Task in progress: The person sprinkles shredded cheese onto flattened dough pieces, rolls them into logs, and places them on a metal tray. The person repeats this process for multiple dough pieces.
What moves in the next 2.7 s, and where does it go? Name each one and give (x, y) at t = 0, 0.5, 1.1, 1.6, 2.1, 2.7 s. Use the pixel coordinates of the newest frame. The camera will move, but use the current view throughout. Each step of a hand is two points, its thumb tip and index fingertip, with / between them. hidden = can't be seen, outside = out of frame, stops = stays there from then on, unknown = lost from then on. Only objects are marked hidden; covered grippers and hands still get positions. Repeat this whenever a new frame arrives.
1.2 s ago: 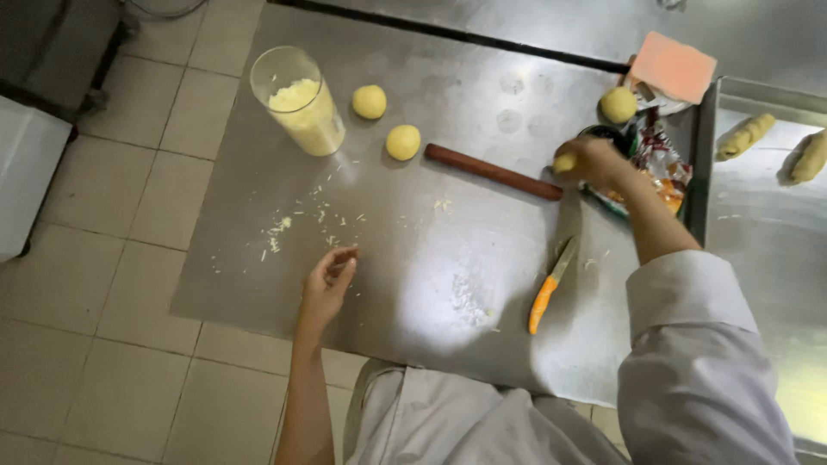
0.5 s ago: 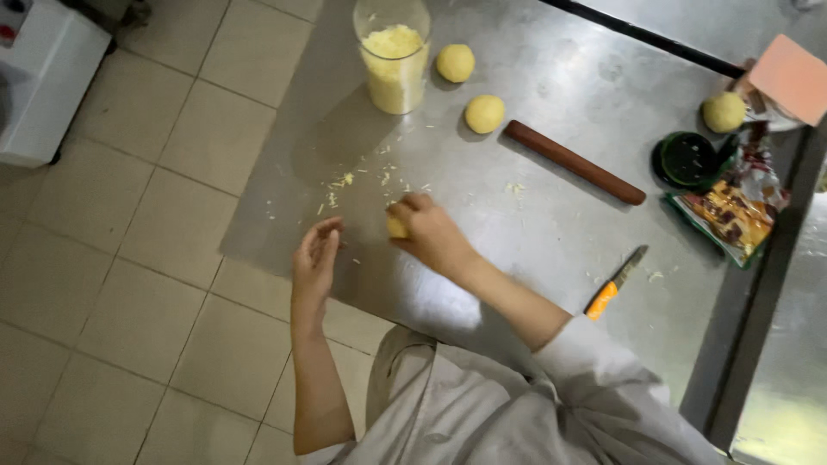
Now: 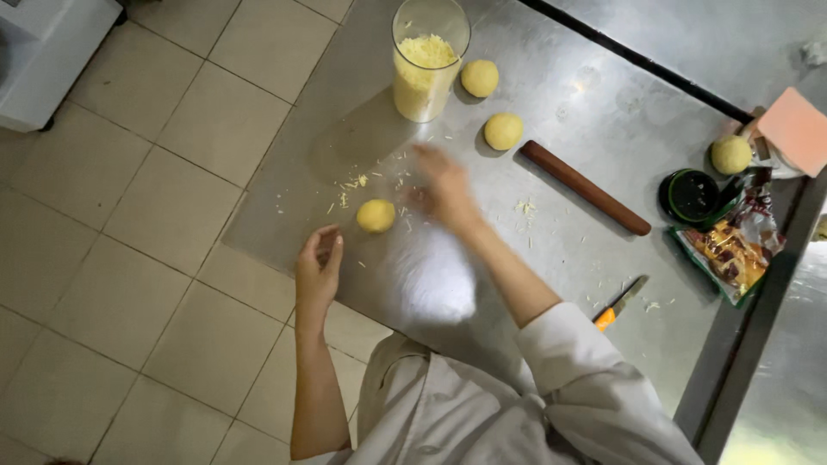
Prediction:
yellow dough ball: (503, 130) (515, 120) (478, 265) (487, 263) stops
yellow dough ball: (479, 79) (479, 79) (479, 79) (490, 67) (463, 68) (693, 273)
orange-handled knife: (615, 309) (615, 309) (615, 309) (633, 311) (668, 257) (668, 196)
left hand: (339, 236)/(337, 227) (383, 218)/(383, 206) (448, 189)/(450, 178) (494, 105)/(503, 59) (469, 85)/(466, 57) (668, 276)/(676, 230)
right hand: (405, 199)/(408, 170) (496, 126)/(508, 109) (459, 288)/(469, 245) (567, 340)/(620, 315) (594, 269)/(624, 253) (675, 324)/(696, 308)

